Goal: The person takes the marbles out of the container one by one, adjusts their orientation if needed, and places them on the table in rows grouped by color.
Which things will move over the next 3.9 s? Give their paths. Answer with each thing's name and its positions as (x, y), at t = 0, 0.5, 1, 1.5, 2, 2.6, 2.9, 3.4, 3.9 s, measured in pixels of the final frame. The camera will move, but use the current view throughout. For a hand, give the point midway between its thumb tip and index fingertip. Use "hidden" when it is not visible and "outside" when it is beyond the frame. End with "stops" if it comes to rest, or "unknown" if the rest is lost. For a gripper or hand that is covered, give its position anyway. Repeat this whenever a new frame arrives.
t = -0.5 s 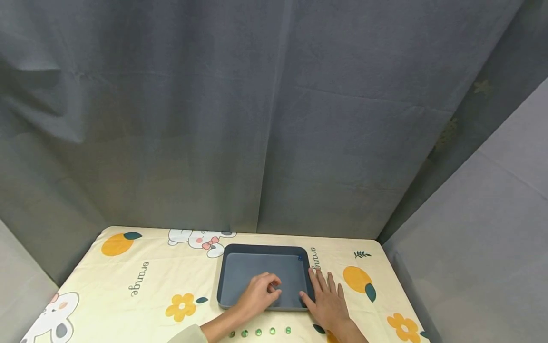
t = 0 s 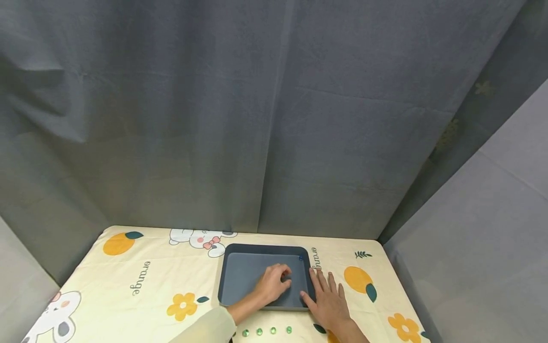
green glass marble: hidden hidden hidden hidden hidden (297, 258) (297, 257) (290, 268) hidden
left hand: (298, 274) (302, 265) (304, 261) (308, 256) (310, 256) (307, 257) (305, 258) (298, 267) unknown

